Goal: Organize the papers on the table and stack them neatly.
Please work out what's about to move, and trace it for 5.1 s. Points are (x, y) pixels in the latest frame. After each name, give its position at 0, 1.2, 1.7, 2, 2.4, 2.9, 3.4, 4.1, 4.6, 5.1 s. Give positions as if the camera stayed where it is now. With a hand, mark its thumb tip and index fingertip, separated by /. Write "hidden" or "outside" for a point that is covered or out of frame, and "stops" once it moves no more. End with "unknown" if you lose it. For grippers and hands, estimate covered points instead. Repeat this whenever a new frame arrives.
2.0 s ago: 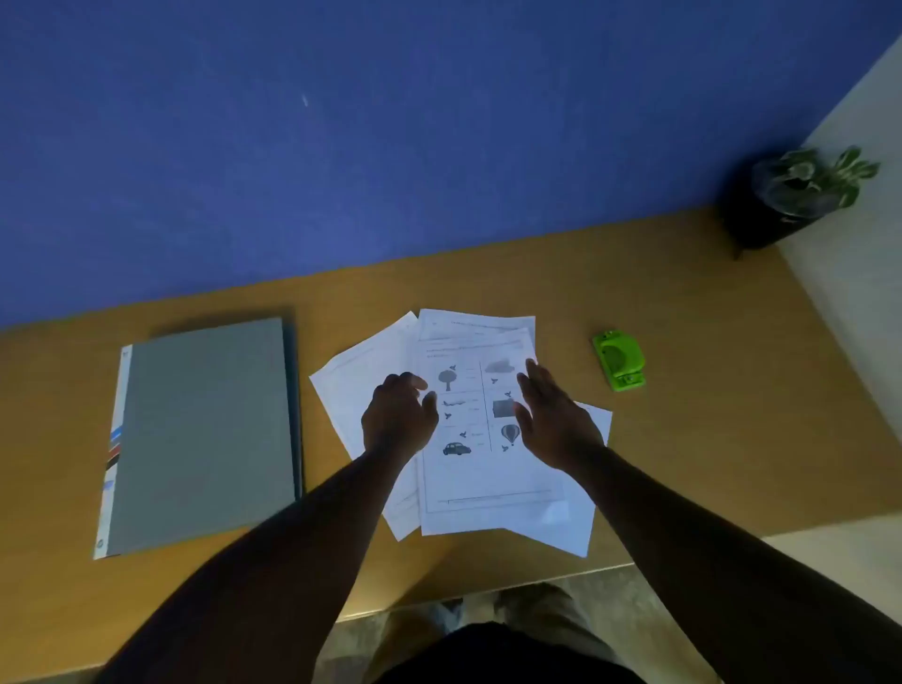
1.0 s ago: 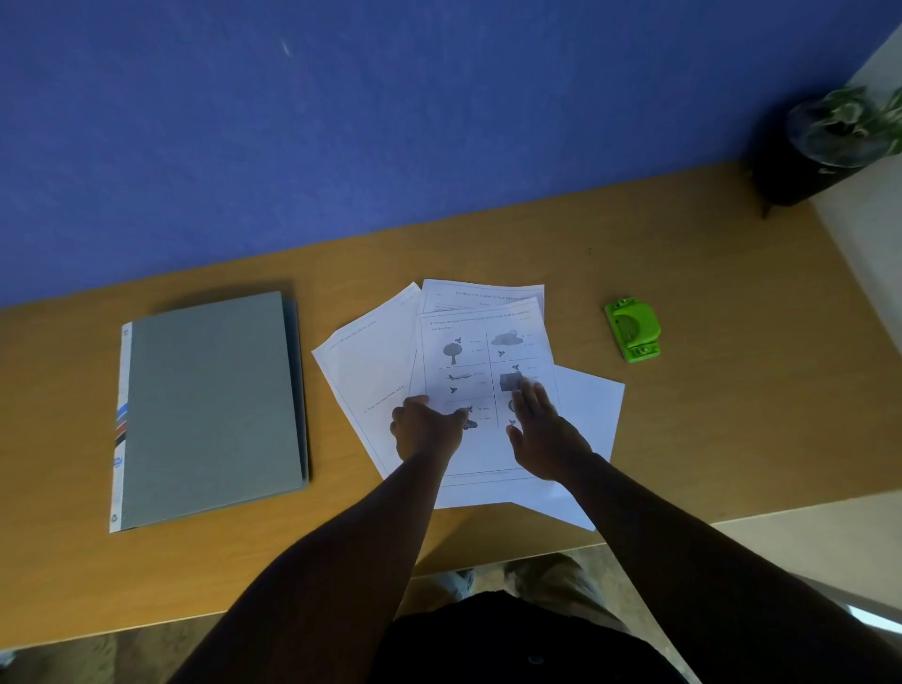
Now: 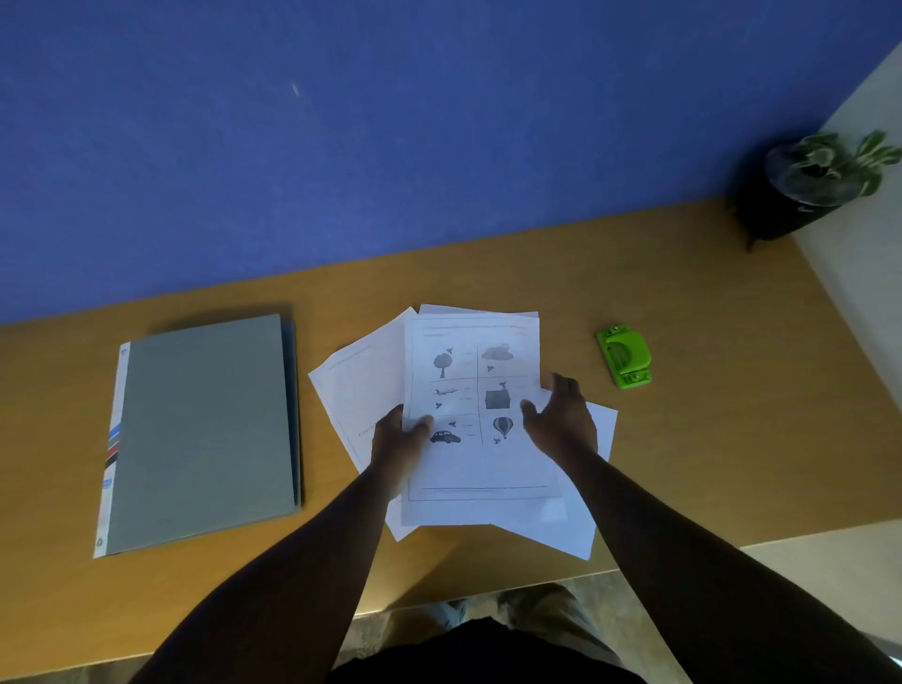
worksheet with tree, car and balloon pictures: (475, 409) (544, 409) (539, 413) (537, 418) (531, 411) (533, 410) (516, 402) (531, 358) hidden hidden
worksheet with text and number grid: (444, 309) (444, 309) (444, 309) (438, 353) (397, 350) (318, 344) (345, 359) (410, 382) (421, 394) (477, 385)
left hand: (433, 412)/(428, 408) (453, 408)/(398, 388) (453, 405)/(398, 396) (435, 390)/(409, 383) (370, 369)/(366, 366) (296, 363)/(292, 361) (328, 363)/(326, 362) (391, 364)/(391, 366) (408, 368)/(397, 370) (374, 398)/(368, 400)
right hand: (525, 402)/(547, 380) (597, 399)/(590, 394) (595, 409)/(589, 404) (594, 420)/(585, 413) (596, 419)/(580, 405) (597, 415)/(585, 404) (574, 401)/(561, 394) (530, 380)/(510, 364) (537, 344)/(514, 354) (562, 395)/(554, 387)

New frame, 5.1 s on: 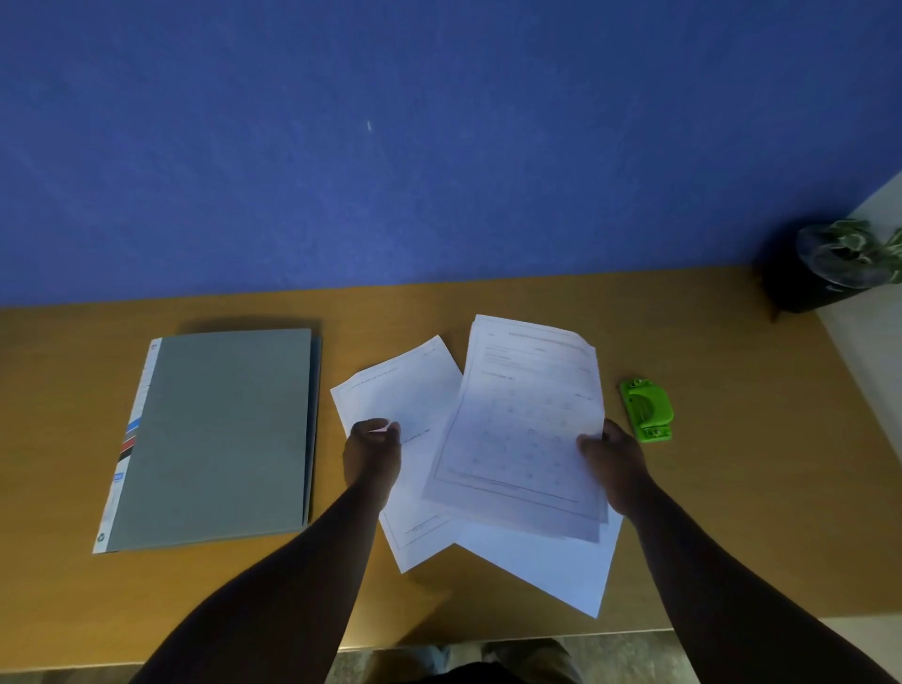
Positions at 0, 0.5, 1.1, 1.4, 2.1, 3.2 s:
worksheet with text and number grid: (524, 426) (536, 435) (548, 414) (521, 396) (500, 388) (589, 372)
mostly blank bordered sheet: (416, 437) (421, 441) (415, 431) (401, 413) (415, 338) hidden
worksheet with kitchen utensil drawings: (543, 560) (543, 560) (543, 560) (543, 560) (543, 560) (528, 499)
left hand: (396, 422)/(388, 424) (410, 436)/(340, 450) (361, 410)/(367, 417) (374, 389)/(380, 404) (415, 356)/(432, 366) (467, 429)/(424, 413)
right hand: (583, 442)/(575, 433) (592, 450)/(585, 437) (591, 436)/(590, 421) (565, 415)/(561, 403) (555, 392)/(549, 375) (641, 385)/(642, 369)

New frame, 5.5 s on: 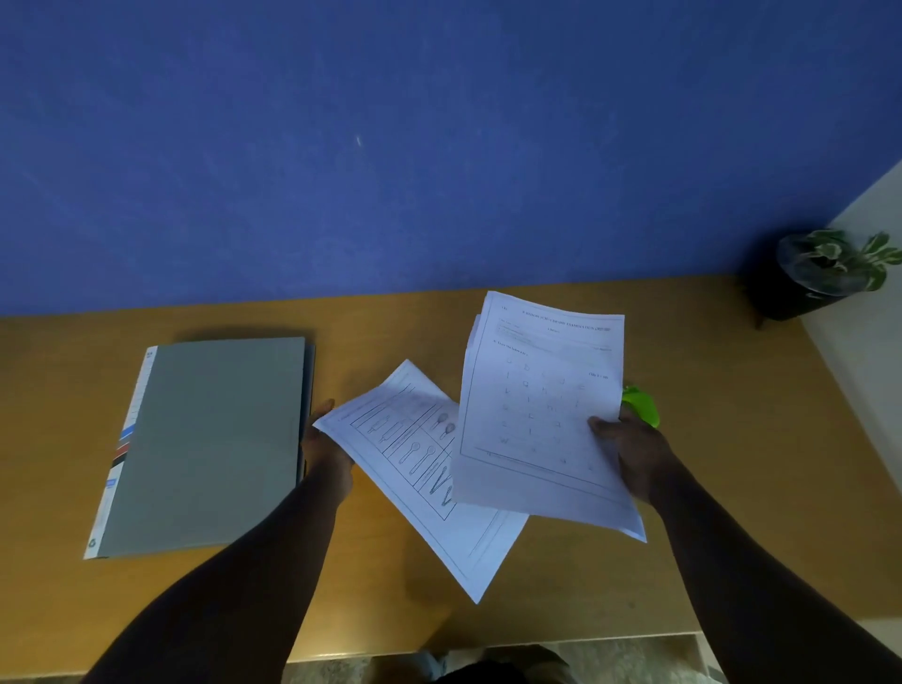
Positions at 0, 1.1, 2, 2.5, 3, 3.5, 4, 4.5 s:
worksheet with text and number grid: (545, 413) (530, 477) (527, 474) (529, 441) (524, 442) (526, 388) (541, 379) hidden
worksheet with kitchen utensil drawings: (427, 468) (448, 411) (443, 413) (393, 375) (334, 347) (426, 401) (461, 416) (465, 411)
left hand: (342, 409)/(355, 405) (422, 405)/(414, 369) (440, 410)/(415, 406) (331, 358)/(316, 355) (260, 339)/(248, 343) (356, 343)/(352, 342) (406, 358)/(408, 361) (428, 374)/(422, 366)
right hand: (588, 424)/(578, 407) (581, 467)/(572, 453) (580, 462)/(570, 446) (580, 441)/(571, 427) (577, 445)/(568, 436) (533, 411)/(525, 398) (528, 415)/(518, 398) (523, 382)/(515, 391)

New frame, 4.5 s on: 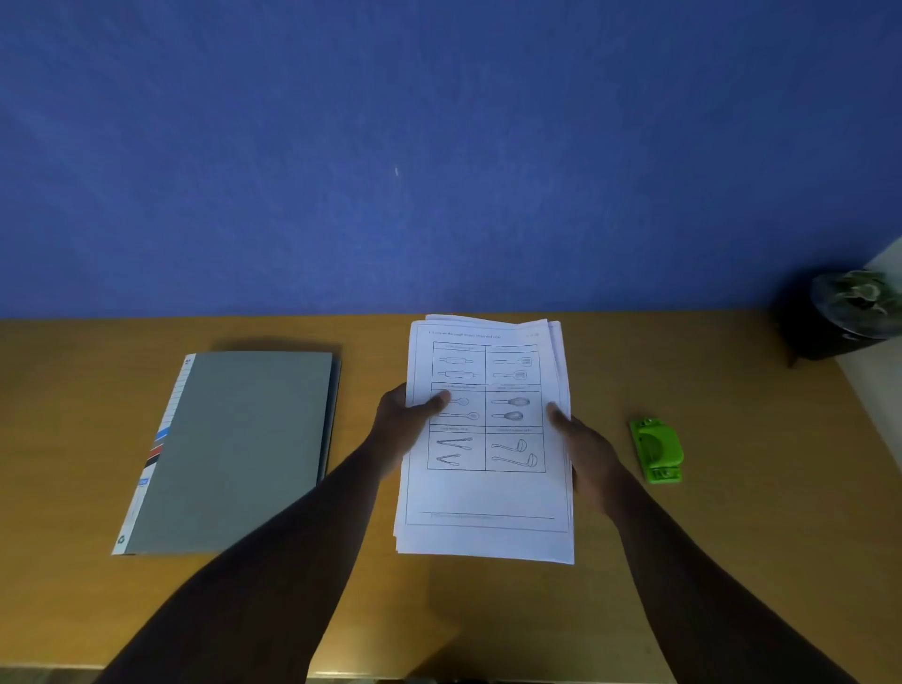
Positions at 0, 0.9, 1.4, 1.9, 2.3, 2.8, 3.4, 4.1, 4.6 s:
worksheet with kitchen utensil drawings: (485, 434) (490, 371) (489, 375) (488, 371) (489, 372) (494, 401) (484, 414) (494, 385) (474, 381)
left hand: (449, 396)/(443, 387) (460, 363)/(452, 338) (457, 370)/(451, 346) (432, 318)/(439, 314) (425, 318)/(435, 317) (436, 353)/(441, 345) (444, 378)/(445, 361) (389, 371)/(384, 366) (406, 384)/(403, 372)
right hand: (544, 409)/(535, 418) (529, 375)/(541, 365) (532, 383)/(541, 374) (532, 384)/(543, 376) (534, 388)/(544, 382) (541, 395)/(540, 377) (557, 406)/(567, 388) (596, 408)/(597, 402) (553, 442)/(557, 412)

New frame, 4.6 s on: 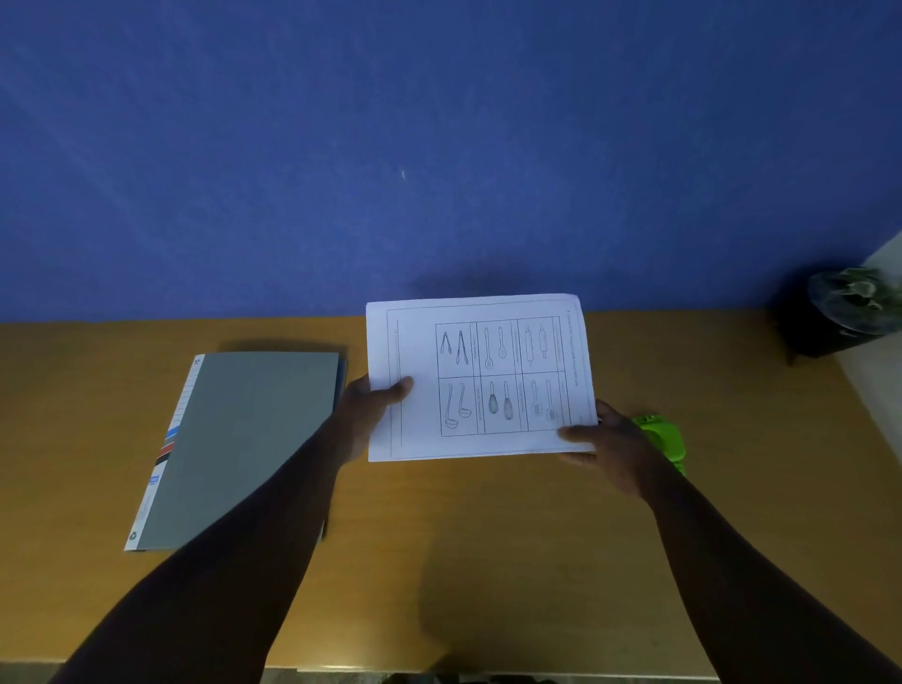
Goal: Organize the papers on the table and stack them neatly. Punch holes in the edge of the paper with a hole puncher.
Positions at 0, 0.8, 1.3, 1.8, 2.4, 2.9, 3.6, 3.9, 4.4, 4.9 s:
worksheet with kitchen utensil drawings: (479, 378) (498, 387) (492, 400) (518, 389) (522, 373) (535, 390) (559, 434) (580, 449) (593, 456) (600, 460)
left hand: (413, 381)/(410, 369) (424, 399)/(417, 385) (422, 418)/(415, 404) (414, 377)/(408, 379) (503, 389)/(488, 386) (507, 399)/(497, 393) (528, 431)/(524, 431) (551, 444)/(544, 440) (563, 449)/(553, 443) (572, 453)/(557, 446)
right hand: (557, 436)/(561, 407) (564, 422)/(575, 410) (556, 424)/(562, 418) (573, 431)/(575, 414) (548, 447)/(559, 420) (580, 442)/(590, 426) (657, 460)/(655, 462) (698, 450)/(701, 447) (686, 436)/(683, 430) (692, 434)/(681, 440)

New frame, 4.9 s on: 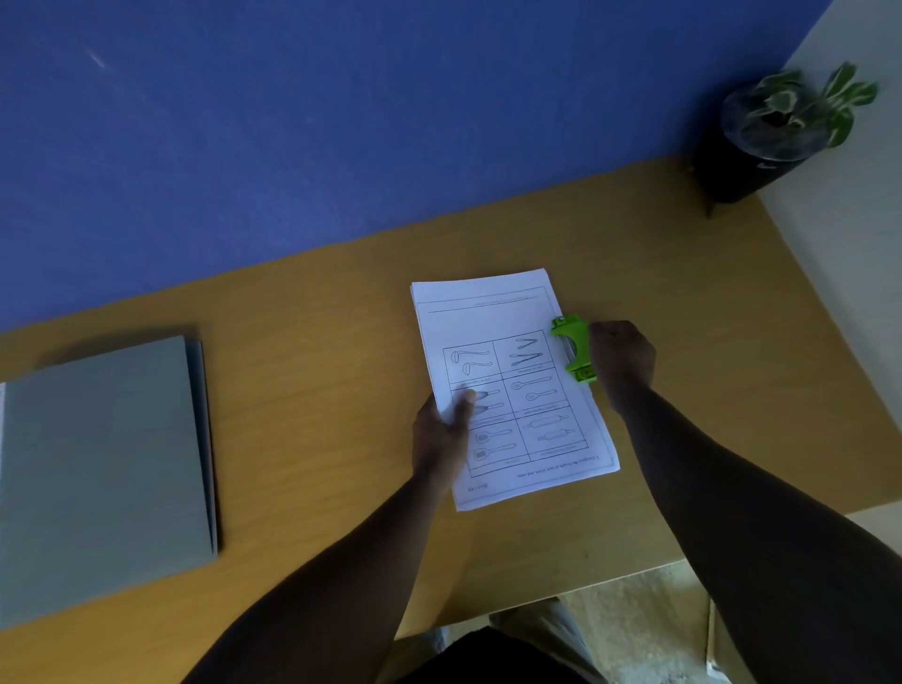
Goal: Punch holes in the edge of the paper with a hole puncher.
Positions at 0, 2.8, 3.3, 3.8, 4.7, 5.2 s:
worksheet with kitchen utensil drawings: (507, 386) hidden (481, 401) (443, 372) (338, 377) (348, 359)

